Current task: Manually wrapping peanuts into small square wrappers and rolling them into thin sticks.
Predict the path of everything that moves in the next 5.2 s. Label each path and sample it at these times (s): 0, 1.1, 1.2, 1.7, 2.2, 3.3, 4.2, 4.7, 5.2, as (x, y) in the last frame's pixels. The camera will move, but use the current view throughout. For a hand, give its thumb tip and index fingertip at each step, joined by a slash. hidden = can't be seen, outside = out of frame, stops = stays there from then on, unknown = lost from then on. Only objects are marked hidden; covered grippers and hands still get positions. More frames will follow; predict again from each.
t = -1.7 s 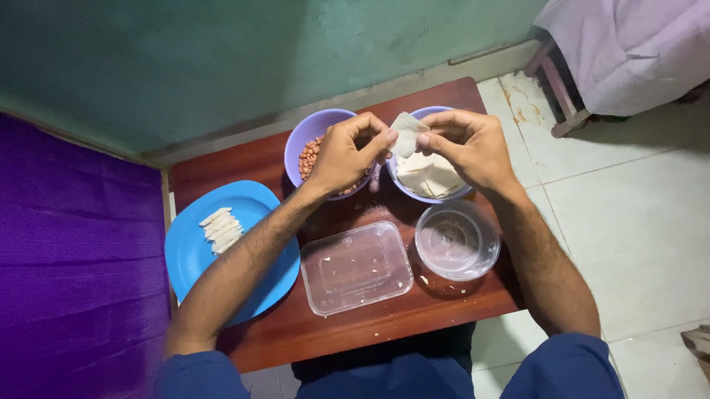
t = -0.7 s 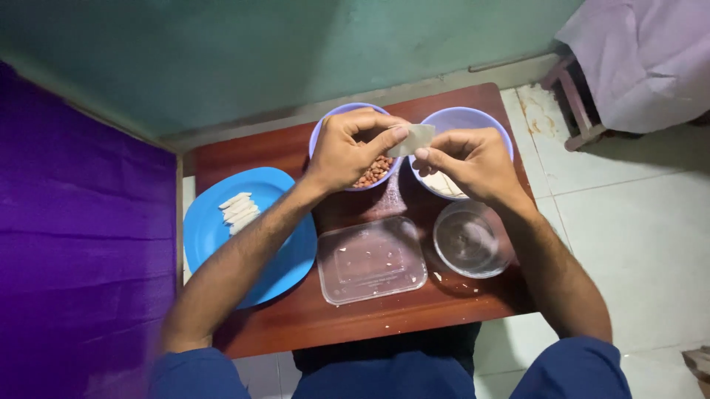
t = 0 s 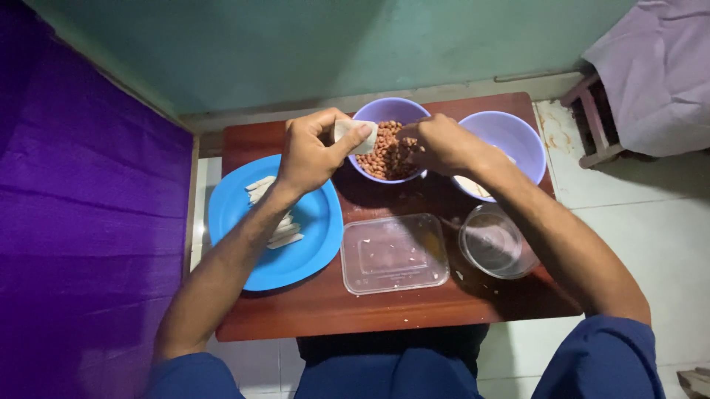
small square pale pastry wrapper: (356, 136) (370, 154) (367, 147) (353, 131) (352, 133) (350, 136) (352, 137) stops
left hand: (365, 127)/(361, 130) (371, 156)/(371, 150) (366, 149)/(369, 142) (351, 131)/(357, 122) (352, 134)/(356, 124) (353, 131)/(355, 127) (354, 133)/(356, 128) (353, 135)/(356, 130) (358, 136)/(361, 133)
right hand: (412, 158)/(402, 142) (394, 125)/(386, 123) (395, 118)/(383, 118) (392, 141)/(378, 136) (398, 143)/(397, 138) (373, 162)/(384, 159) (399, 139)/(401, 135) (394, 147)/(396, 141) (393, 142)/(394, 136)

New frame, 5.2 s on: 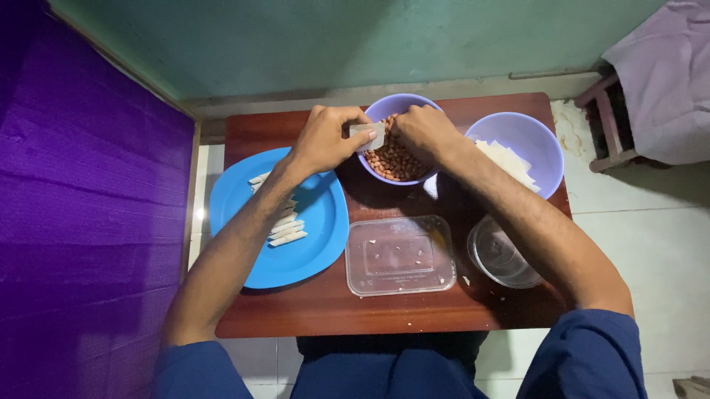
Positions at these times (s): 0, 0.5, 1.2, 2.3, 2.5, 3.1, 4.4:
small square pale pastry wrapper: (367, 136) (373, 145) (397, 176) (395, 259) stops
left hand: (369, 133)/(373, 130) (380, 137)/(380, 135) (396, 184)/(400, 144) (397, 287)/(396, 275) (397, 287)/(393, 272) (396, 286)/(394, 278) (393, 279)/(391, 279)
right hand: (403, 138)/(405, 133) (402, 121)/(406, 124) (411, 193)/(404, 185) (421, 270)/(412, 260) (418, 270)/(412, 262) (403, 278)/(400, 273) (403, 282)/(398, 276)

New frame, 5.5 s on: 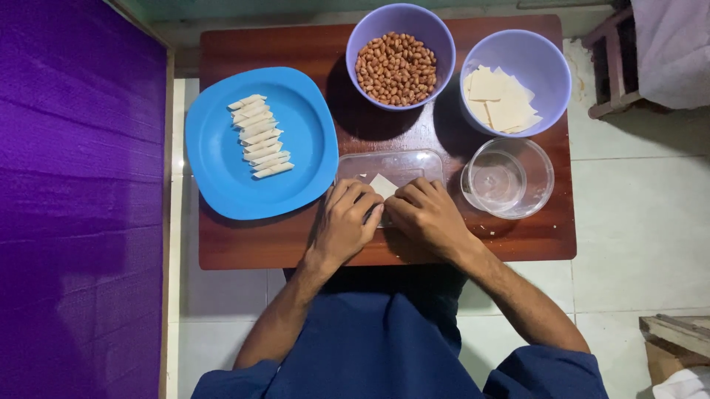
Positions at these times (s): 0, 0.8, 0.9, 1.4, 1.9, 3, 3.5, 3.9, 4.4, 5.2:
right hand: (392, 208)/(390, 203) (390, 206)/(388, 200) (387, 208)/(384, 200) (387, 205)/(381, 199) (392, 203)/(395, 200) (392, 197)/(387, 196) (389, 204)/(393, 199) (388, 205)/(391, 200) (392, 200)/(387, 200) (386, 194)/(379, 191)

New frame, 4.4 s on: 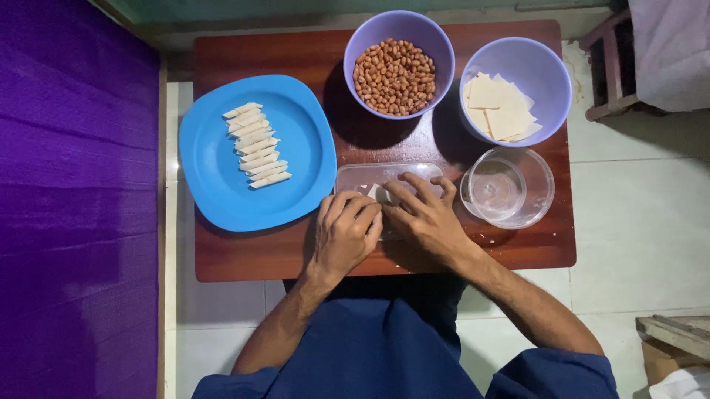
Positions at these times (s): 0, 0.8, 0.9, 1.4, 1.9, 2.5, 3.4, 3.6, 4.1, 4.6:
left hand: (377, 211)/(379, 210) (374, 208)/(379, 206) (374, 206)/(377, 206) (375, 206)/(376, 205) (375, 205)/(377, 203) (374, 205)/(378, 195) (372, 197)/(373, 194) (373, 197)/(373, 192) (370, 193)/(371, 190) (367, 191)/(369, 188)
right hand: (391, 210)/(386, 210) (386, 206)/(379, 203) (389, 204)/(382, 201) (385, 206)/(375, 202) (385, 204)/(383, 203) (387, 200)/(380, 198) (386, 195)/(380, 192) (384, 193)/(378, 190) stops

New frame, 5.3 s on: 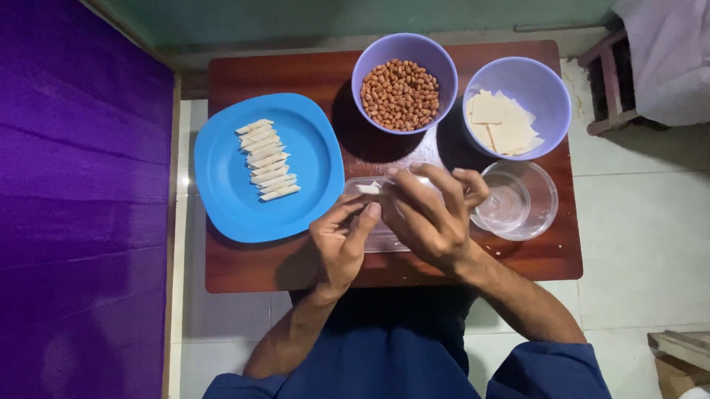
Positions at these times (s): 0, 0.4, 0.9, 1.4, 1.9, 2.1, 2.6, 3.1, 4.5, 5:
small square pale pastry wrapper: (372, 190) (370, 202) (370, 212) (376, 221) (389, 230) (391, 236) (387, 234) (389, 233) (377, 224) (376, 234)
left hand: (378, 202)/(381, 199) (375, 209)/(380, 213) (371, 213)/(378, 213) (375, 221)/(383, 220) (387, 233)/(397, 234) (395, 240)/(396, 244) (392, 240)/(395, 242) (392, 240)/(394, 242) (384, 231)/(385, 229) (384, 240)/(377, 230)
right hand: (388, 191)/(387, 198) (387, 205)/(382, 212) (471, 212)/(492, 206) (465, 230)/(487, 217) (432, 272)/(445, 262) (408, 262)/(416, 257) (406, 260)/(406, 256) (404, 264)/(407, 250) (392, 257)/(408, 230) (397, 263)/(413, 239)

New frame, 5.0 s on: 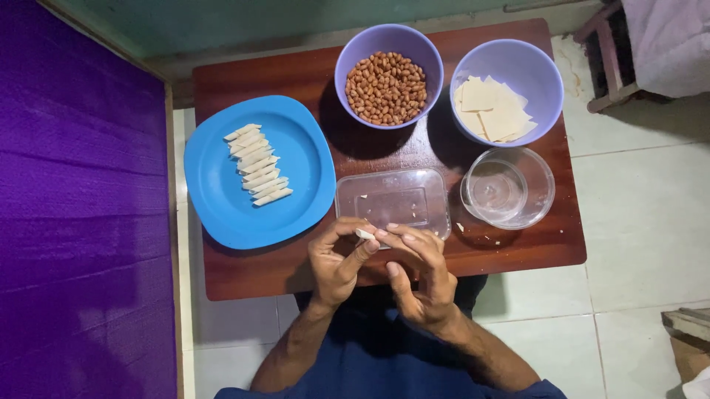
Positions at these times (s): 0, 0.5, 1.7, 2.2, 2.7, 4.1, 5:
small square pale pastry wrapper: (367, 236) (366, 225) (378, 224) (378, 223) (387, 222) (388, 212) (395, 211)
left hand: (377, 241)/(370, 232) (369, 226)/(368, 219) (395, 235)/(382, 214) (389, 231)/(379, 216) (391, 230)/(380, 225) (392, 236)/(389, 224) (393, 229)/(386, 223)
right hand: (390, 265)/(404, 240) (409, 240)/(414, 210) (395, 236)/(399, 202) (391, 231)/(382, 216) (387, 240)/(387, 200) (409, 222)/(399, 212) (442, 93)/(438, 88)

